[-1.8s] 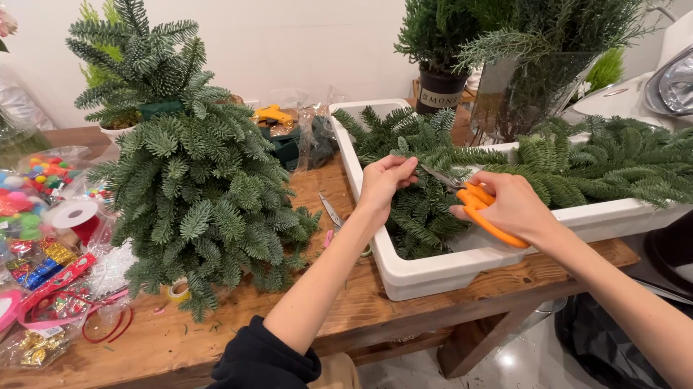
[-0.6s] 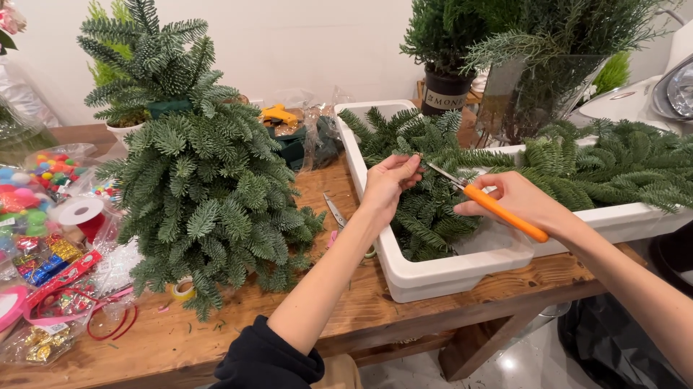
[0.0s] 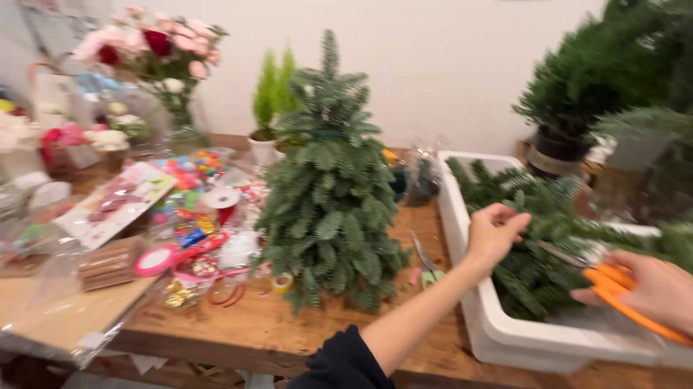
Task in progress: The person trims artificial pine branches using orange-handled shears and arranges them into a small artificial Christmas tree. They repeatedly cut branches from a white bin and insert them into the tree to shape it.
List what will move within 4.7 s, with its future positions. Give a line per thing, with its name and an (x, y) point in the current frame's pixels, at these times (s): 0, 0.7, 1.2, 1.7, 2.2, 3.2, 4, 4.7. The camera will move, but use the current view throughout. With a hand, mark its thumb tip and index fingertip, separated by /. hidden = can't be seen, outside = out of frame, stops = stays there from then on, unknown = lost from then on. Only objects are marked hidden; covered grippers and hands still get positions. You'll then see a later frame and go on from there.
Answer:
orange-handled shears: (604, 281) (400, 333) (403, 331) (407, 328) (402, 324) stops
small thin fir sprig: (518, 205) (285, 121) (308, 117) (304, 113) (309, 120) hidden hidden hidden
left hand: (529, 216)/(522, 218) (309, 118)/(296, 127) (321, 122)/(315, 118) (318, 118)/(304, 130) (321, 125)/(314, 128) (321, 116)/(319, 125) (330, 128)/(320, 122) (332, 131)/(326, 118)
right hand: (573, 297)/(601, 283) (394, 346)/(405, 324) (398, 348)/(419, 331) (399, 334)/(418, 314) (365, 295)/(379, 284) (321, 127)/(324, 116) (356, 102)/(344, 102) (377, 129)/(363, 123)

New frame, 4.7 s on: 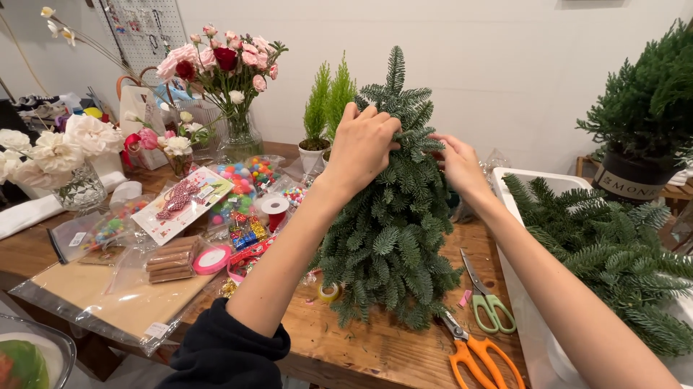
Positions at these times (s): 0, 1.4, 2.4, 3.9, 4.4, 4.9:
left hand: (400, 145)/(395, 133) (397, 141)/(391, 134) (396, 143)/(394, 138) (393, 146)/(395, 144) (392, 153)/(402, 142) (337, 177)/(345, 173)
right hand: (444, 144)/(429, 138) (437, 93)/(436, 101) (433, 95)/(432, 100) (431, 95)/(430, 102) (443, 99)/(427, 117) (513, 200)/(497, 202)

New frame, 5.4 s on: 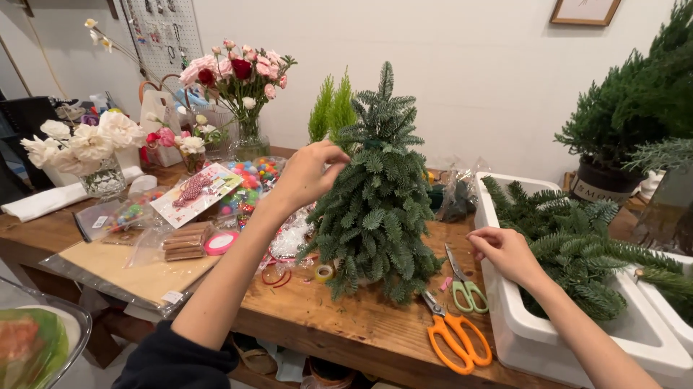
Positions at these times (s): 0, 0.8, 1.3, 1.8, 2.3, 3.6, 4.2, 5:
orange-handled shears: (446, 323) (446, 323) (446, 323) (446, 323) (446, 323) (446, 323) (447, 331) (462, 330)
small thin fir sprig: (349, 158) hidden hidden hidden hidden (433, 129) (479, 258) hidden
left hand: (343, 165)/(348, 166) (392, 131)/(390, 126) (369, 130)/(385, 138) (380, 123)/(380, 135) (370, 131)/(388, 133) (429, 137)/(424, 134) (483, 255)/(489, 240) (453, 288)/(462, 282)
right hand: (469, 240)/(465, 238) (461, 254)/(454, 257) (461, 258)/(456, 261) (461, 258)/(455, 264) (460, 261)/(455, 267) (423, 308)/(422, 311) (447, 348)/(453, 329) (455, 346)/(475, 329)

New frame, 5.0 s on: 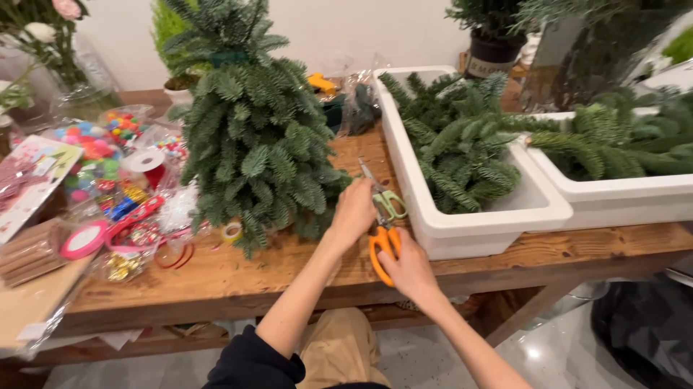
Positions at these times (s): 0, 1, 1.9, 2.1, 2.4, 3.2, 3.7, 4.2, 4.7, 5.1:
orange-handled shears: (383, 238) (433, 301) (558, 134) (531, 143) (532, 146) (523, 145) (520, 147) (553, 150) (401, 263) (384, 256)
forked fir branch: (337, 182) (337, 182) (337, 182) (337, 182) (337, 182) (333, 188) (374, 187) (376, 186) (369, 195) (367, 203)
left hand: (368, 200)/(376, 190) (435, 186)/(455, 179) (443, 128)/(452, 135) (466, 140)/(465, 140) (444, 121)/(441, 114) (357, 190)/(362, 191) (362, 187)/(375, 179) (375, 174)/(379, 175) (361, 187)/(364, 180) (366, 196)/(368, 193)
right hand: (380, 254)/(395, 231) (408, 311)/(417, 287) (528, 127)/(536, 127) (499, 140)/(508, 137) (503, 140)/(511, 138) (495, 140)/(503, 145) (493, 142)/(500, 146) (526, 135)/(537, 137) (382, 263)/(400, 259) (368, 261)/(397, 247)

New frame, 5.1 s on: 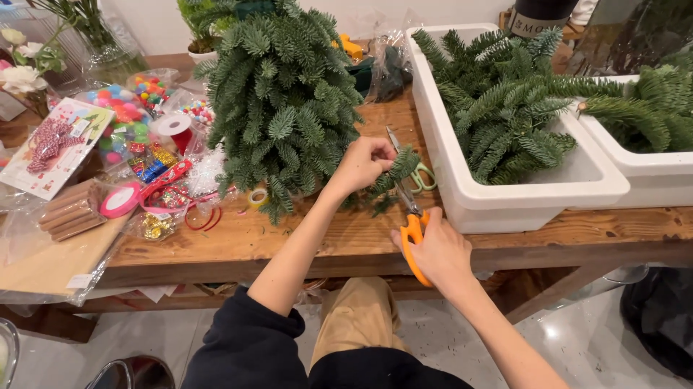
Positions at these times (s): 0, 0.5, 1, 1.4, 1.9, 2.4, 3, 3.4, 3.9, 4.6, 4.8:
orange-handled shears: (415, 228) (416, 225) (409, 226) (441, 225) (436, 234) (433, 229) (427, 218) (426, 212) (559, 131) (611, 120) (610, 114)
forked fir branch: (396, 173) (402, 181) (401, 186) (375, 179) stops
short fir tip cutting: hidden hidden (403, 162) (396, 146) (398, 157) (398, 164) (404, 170) (403, 157) (516, 64) (513, 77) (517, 76)
left hand: (394, 166)/(397, 162) (397, 178)/(402, 174) (407, 173)/(403, 164) (396, 156)/(390, 144) (384, 162)/(386, 160) (391, 167)/(395, 166) (403, 162)/(394, 162) (402, 155)/(396, 150) (515, 61)/(511, 56) (510, 71)/(495, 68) (520, 69)/(502, 69)
right hand: (395, 233)/(426, 220) (408, 240)/(428, 223) (408, 238)/(425, 228) (425, 209)/(414, 221) (410, 236)/(418, 228) (401, 232)/(424, 228) (398, 206)/(417, 223) (398, 198)/(411, 219) (520, 119)/(534, 150) (574, 104)/(579, 145) (574, 92)/(573, 139)

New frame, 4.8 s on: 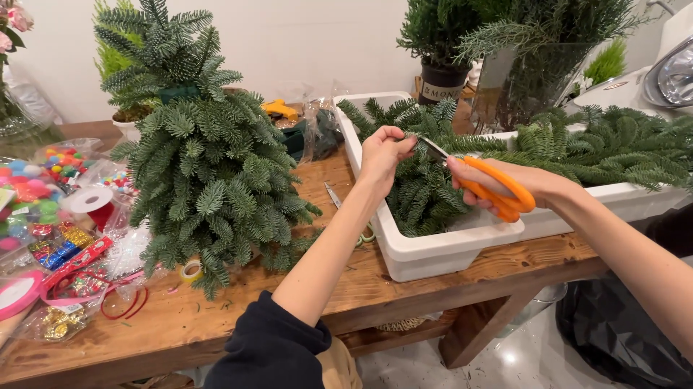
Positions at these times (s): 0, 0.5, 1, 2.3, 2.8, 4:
orange-handled shears: (474, 173) (475, 174) (465, 179) (311, 265) stops
short fir tip cutting: (414, 140) (414, 144) (400, 146) (168, 73) (177, 68) (160, 62)
left hand: (415, 135)/(402, 135) (414, 142)/(403, 140) (399, 151)/(388, 141) (175, 84)/(165, 60) (188, 86)/(168, 57) (170, 81)/(168, 60)
right hand: (446, 158)/(456, 192) (446, 169)/(464, 191) (441, 192)/(468, 195) (302, 250)/(319, 235) (174, 78)/(178, 54) (195, 48)/(200, 52)

